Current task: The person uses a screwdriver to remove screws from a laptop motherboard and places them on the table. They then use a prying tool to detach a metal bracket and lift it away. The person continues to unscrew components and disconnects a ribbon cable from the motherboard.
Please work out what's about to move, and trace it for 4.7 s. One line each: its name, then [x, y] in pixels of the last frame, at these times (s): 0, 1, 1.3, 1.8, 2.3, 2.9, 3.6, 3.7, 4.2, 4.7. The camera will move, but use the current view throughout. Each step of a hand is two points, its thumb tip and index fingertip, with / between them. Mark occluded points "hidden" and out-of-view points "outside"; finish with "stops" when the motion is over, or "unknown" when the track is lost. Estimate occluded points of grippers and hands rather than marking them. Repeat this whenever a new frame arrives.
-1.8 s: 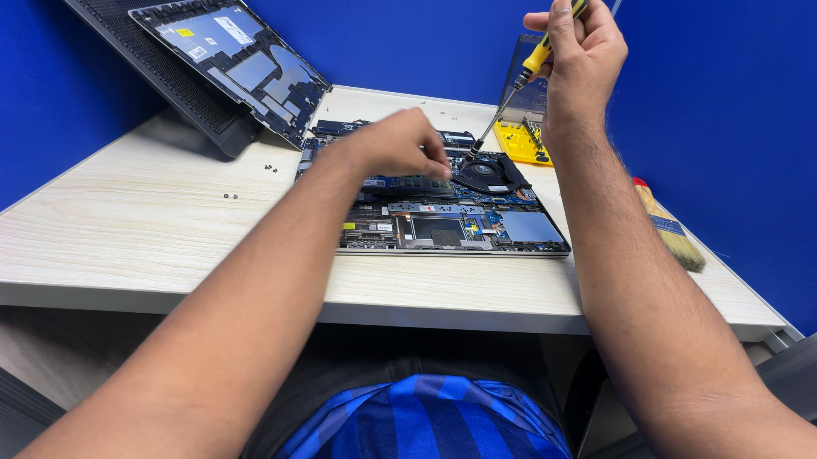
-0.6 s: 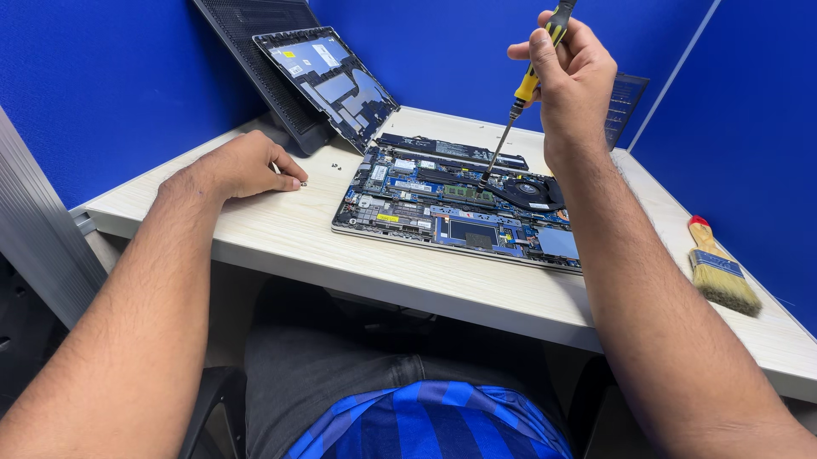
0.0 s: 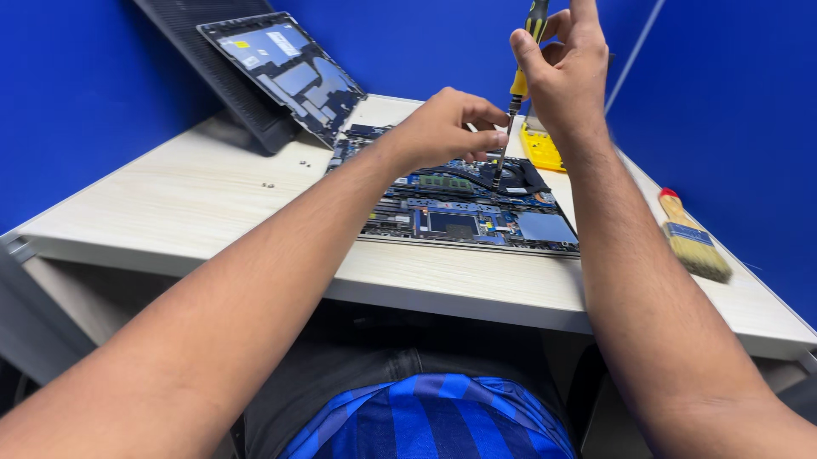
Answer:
yellow and black screwdriver: [520, 84] [532, 88] [535, 89] [538, 88] [535, 91] [533, 89] [532, 86] [531, 88] [560, 71] [580, 69]
left hand: [503, 136]/[508, 122] [528, 119]/[541, 117] [537, 79]/[555, 82] [541, 110]/[541, 110] [527, 146]/[521, 142] [528, 149]/[519, 141] [526, 141]/[529, 134] [527, 143]/[522, 138] [495, 167]/[497, 157] [496, 183]/[492, 173]
right hand: [523, 38]/[546, 5] [539, 41]/[557, 0] [558, 13]/[557, 19] [562, 14]/outside [535, 32]/outside [539, 29]/outside [541, 25]/[546, 3] [541, 25]/[543, 8] [589, 6]/[590, 4] [622, 5]/[623, 4]

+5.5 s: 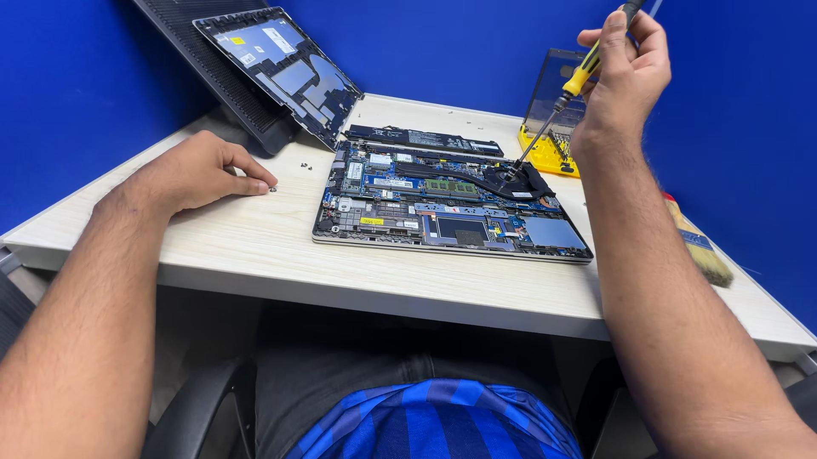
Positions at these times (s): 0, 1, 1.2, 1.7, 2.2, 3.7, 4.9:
yellow and black screwdriver: [577, 82] [557, 167] [563, 180] [566, 188] [565, 193] [549, 190] [544, 179]
left hand: [267, 191]/[272, 180] [438, 205]/[441, 195] [447, 220]/[447, 206] [403, 215]/[399, 209] [396, 221]/[396, 222] [423, 208]/[413, 212] [428, 206]/[426, 198]
right hand: [616, 14]/[618, 14] [511, 208]/[514, 193] [518, 230]/[533, 208] [516, 233]/[530, 219] [512, 229]/[526, 218] [506, 228]/[522, 218] [513, 216]/[515, 205]

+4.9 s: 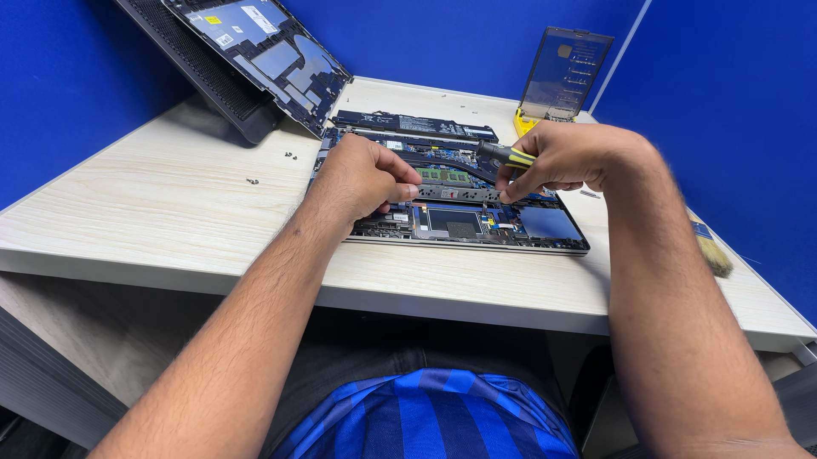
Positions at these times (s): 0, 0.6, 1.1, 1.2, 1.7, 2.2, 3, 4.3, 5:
yellow and black screwdriver: [536, 163] [542, 162] [533, 160] [537, 157] [534, 128] [509, 116] [518, 123] [523, 129] [549, 170]
long silver metal bracket: [456, 194] [460, 193] [453, 199] [458, 201] [469, 175] stops
left hand: [416, 194]/[414, 186] [417, 196]/[416, 186] [420, 193]/[415, 181] [437, 199]/[433, 188] [484, 207]/[485, 203] [484, 214]/[484, 205] [482, 219]/[485, 206] [480, 215]/[487, 206] [462, 192]/[465, 192]
right hand: [505, 203]/[507, 191] [509, 203]/[511, 190] [501, 196]/[504, 185] [502, 193]/[504, 180] [505, 163]/[500, 146] [497, 139]/[499, 128] [510, 147]/[511, 142] [509, 156]/[516, 158] [519, 203]/[524, 194]

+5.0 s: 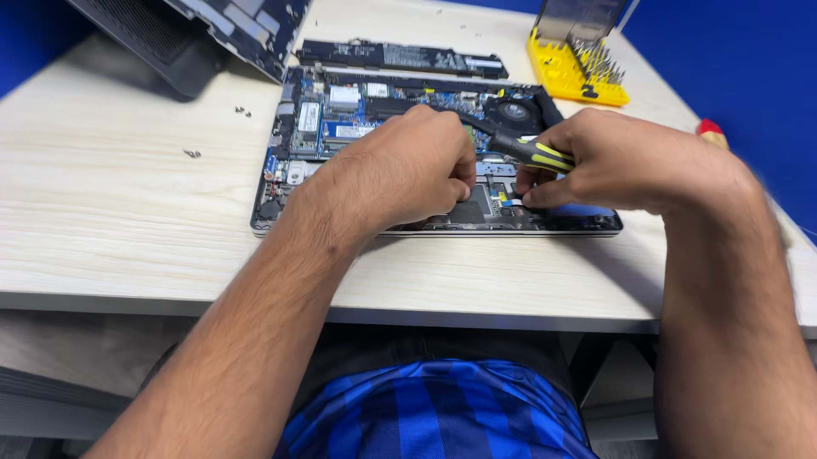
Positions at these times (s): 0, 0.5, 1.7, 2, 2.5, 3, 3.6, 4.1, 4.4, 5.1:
yellow and black screwdriver: [568, 163] [543, 186] [533, 191] [541, 193] [549, 193] [542, 196] [532, 191] [525, 188] [525, 188] [553, 154]
left hand: [457, 195]/[462, 193] [453, 192]/[447, 203] [447, 212]/[448, 217] [453, 212]/[444, 219] [452, 210]/[447, 214] [451, 211]/[447, 214] [447, 214]/[441, 219] [445, 216]/[440, 218] [444, 213]/[440, 217] [449, 209]/[440, 219]
right hand: [528, 205]/[534, 191] [512, 214]/[515, 207] [494, 214]/[498, 206] [505, 223]/[512, 212] [505, 209]/[517, 214] [502, 212]/[509, 213] [499, 210]/[501, 205] [495, 208]/[503, 205] [501, 210]/[500, 206] [509, 182]/[523, 176]

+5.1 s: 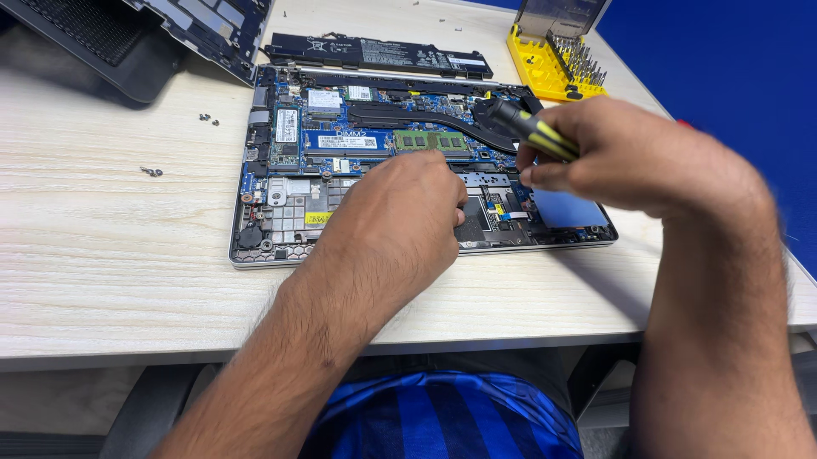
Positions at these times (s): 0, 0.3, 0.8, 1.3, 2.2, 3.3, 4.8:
yellow and black screwdriver: [573, 150] [568, 110] [547, 142] [570, 133] [566, 151] [562, 151] [619, 88]
long silver metal bracket: [475, 180] [475, 180] [458, 183] [451, 192] [443, 197] [444, 192] [464, 83]
left hand: [455, 217]/[444, 228] [437, 194]/[442, 188] [437, 198]/[435, 182] [418, 203]/[423, 177] [334, 216]/[351, 219] [392, 227]/[356, 216] [393, 86]/[383, 70]
right hand: [521, 181]/[536, 173] [527, 157]/[535, 141] [512, 200]/[496, 175] [518, 178]/[517, 166] [524, 208]/[531, 186] [523, 216]/[526, 189] [523, 123]/[531, 76]

